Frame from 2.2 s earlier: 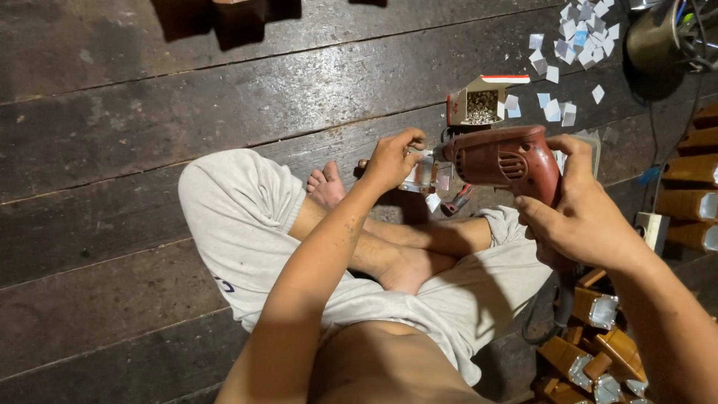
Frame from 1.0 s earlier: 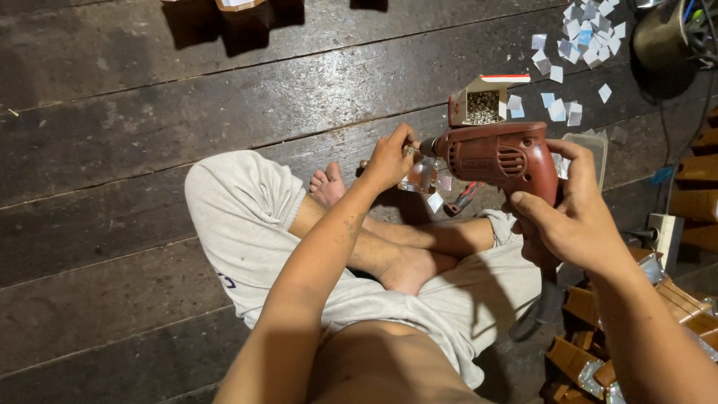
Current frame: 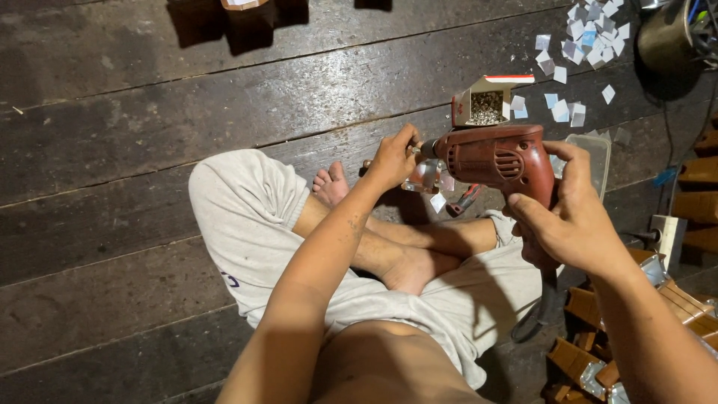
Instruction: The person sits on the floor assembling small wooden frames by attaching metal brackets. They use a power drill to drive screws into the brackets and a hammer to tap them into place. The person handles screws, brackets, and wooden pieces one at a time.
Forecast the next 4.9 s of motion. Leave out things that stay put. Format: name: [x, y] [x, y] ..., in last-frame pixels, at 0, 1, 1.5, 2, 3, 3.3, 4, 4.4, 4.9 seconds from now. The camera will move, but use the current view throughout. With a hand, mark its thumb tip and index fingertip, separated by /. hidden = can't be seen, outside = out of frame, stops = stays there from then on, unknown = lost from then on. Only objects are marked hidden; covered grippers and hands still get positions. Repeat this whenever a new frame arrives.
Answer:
red power drill: [503, 160] [520, 163] [633, 326] [516, 358] stops
right hand: [518, 198]/[544, 149] [529, 207]/[560, 151] [626, 350]/[622, 330] [515, 342]/[535, 315] [480, 111]/[480, 113] [481, 111]/[481, 113] [481, 108]/[481, 110] [482, 112]/[480, 112] [484, 108]/[486, 106]

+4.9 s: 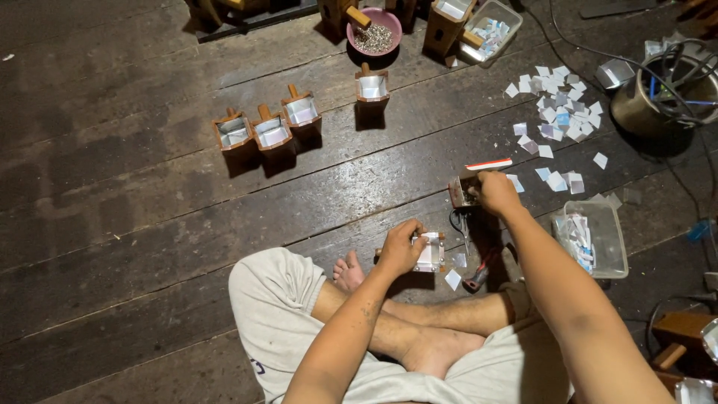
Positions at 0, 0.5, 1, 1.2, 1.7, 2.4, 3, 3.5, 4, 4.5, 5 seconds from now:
red and black claw hammer: [482, 269] [482, 269] [482, 269] [482, 269] [482, 269] [487, 254] [451, 244] [454, 255] [449, 244] [502, 254] [504, 257]
right hand: [476, 189]/[478, 188] [459, 218]/[462, 214] [438, 227]/[438, 224] [435, 233]/[435, 233] [435, 233]/[444, 216] [491, 257]/[492, 251] [457, 276]/[458, 247] [454, 276]/[457, 250] [450, 276]/[451, 245] [503, 259]/[507, 239] [476, 195]/[479, 191]

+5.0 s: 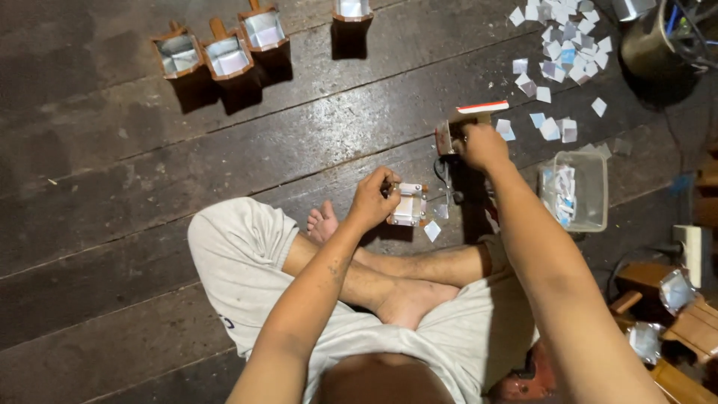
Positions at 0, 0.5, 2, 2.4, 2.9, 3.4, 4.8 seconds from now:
red and black claw hammer: [491, 213] [491, 213] [491, 213] [491, 213] [491, 212] [432, 215] [496, 201]
left hand: [397, 190]/[389, 184] [398, 188]/[390, 186] [398, 189]/[388, 188] [398, 189]/[388, 185] [398, 192]/[389, 188] [398, 192]/[389, 187] [402, 185]/[408, 175]
right hand: [466, 142]/[469, 138] [467, 137]/[467, 138] [402, 184]/[402, 183] [400, 183]/[407, 177] [488, 221]/[495, 216] [424, 231]/[435, 214] [483, 202]/[507, 183]

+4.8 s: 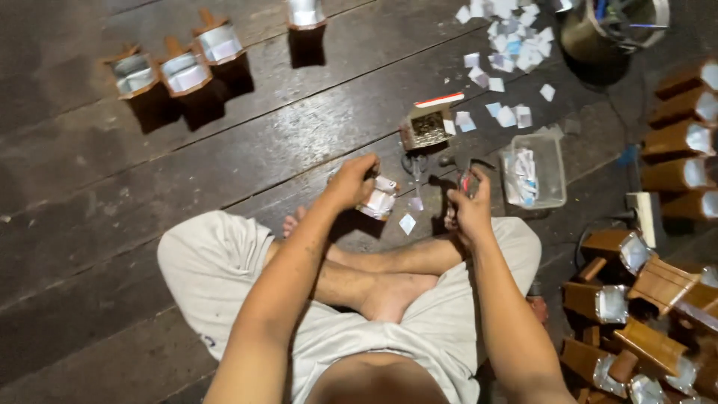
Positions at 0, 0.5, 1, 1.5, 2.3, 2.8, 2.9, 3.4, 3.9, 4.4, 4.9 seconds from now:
red and black claw hammer: [463, 186] [435, 198] stops
small metal bracket strip: hidden hidden [538, 177] [558, 167] [371, 179] [377, 176] [377, 175] [376, 177] [376, 178] [380, 176] [383, 180]
left hand: [372, 181]/[377, 171] [368, 189]/[361, 165] [367, 185]/[363, 167] [365, 180]/[367, 169] [369, 185]/[366, 161] [374, 178]/[376, 168] [375, 179]/[377, 167] [376, 180]/[376, 170] [373, 179]/[376, 172] [377, 181]/[383, 165] [380, 183]/[386, 169]
right hand: [451, 190]/[471, 169] [533, 175]/[534, 166] [541, 186]/[540, 179] [555, 174]/[556, 189] [389, 174]/[386, 166] [386, 180]/[389, 177] [385, 178]/[387, 175] [382, 175]/[387, 174] [381, 181]/[384, 174] stops

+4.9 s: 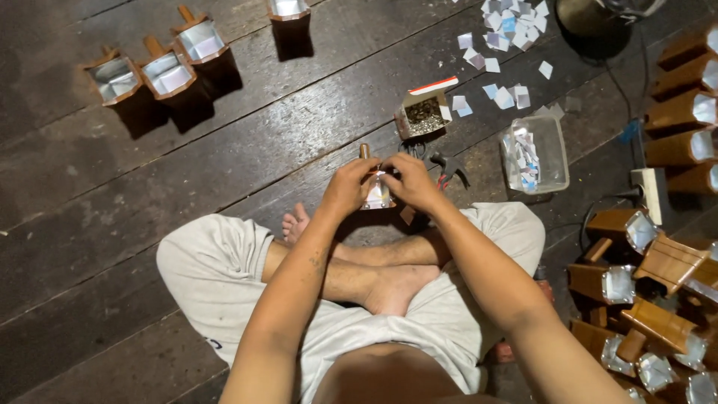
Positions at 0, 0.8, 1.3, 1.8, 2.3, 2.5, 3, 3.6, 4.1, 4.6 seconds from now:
red power drill: [542, 295] [542, 295] [611, 317] [486, 168] [430, 157] [428, 158] [414, 162] [401, 167] [436, 152] [418, 162]
small metal bracket strip: [379, 174] [375, 172] [370, 175] [376, 172] [372, 171] [371, 172] [368, 172] [367, 172] [371, 173] [363, 173]
right hand: [379, 177]/[381, 170] [533, 326]/[564, 341] [606, 335]/[611, 316] [519, 205]/[537, 139] [460, 187]/[465, 130] [458, 188]/[461, 131] [442, 193]/[446, 134] [430, 197]/[428, 135] [468, 186]/[479, 120] [447, 193]/[454, 136]

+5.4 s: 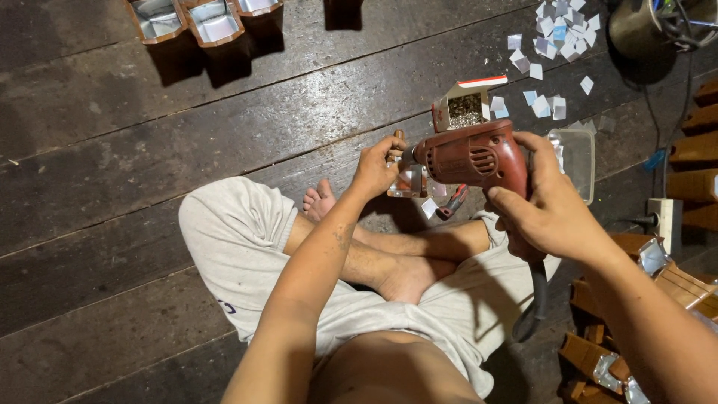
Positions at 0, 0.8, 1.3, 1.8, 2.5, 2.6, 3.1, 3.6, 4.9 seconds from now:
red power drill: [479, 158] [480, 160] [604, 314] [529, 340] stops
small metal bracket strip: [397, 159] [399, 158] [410, 158] stops
right hand: [496, 192]/[515, 138] [501, 200]/[518, 140] [614, 349]/[608, 329] [538, 340]/[564, 350] [455, 122]/[451, 119] [456, 121]/[451, 118] [465, 114]/[470, 111] [436, 145]/[440, 134] [420, 156]/[436, 143]

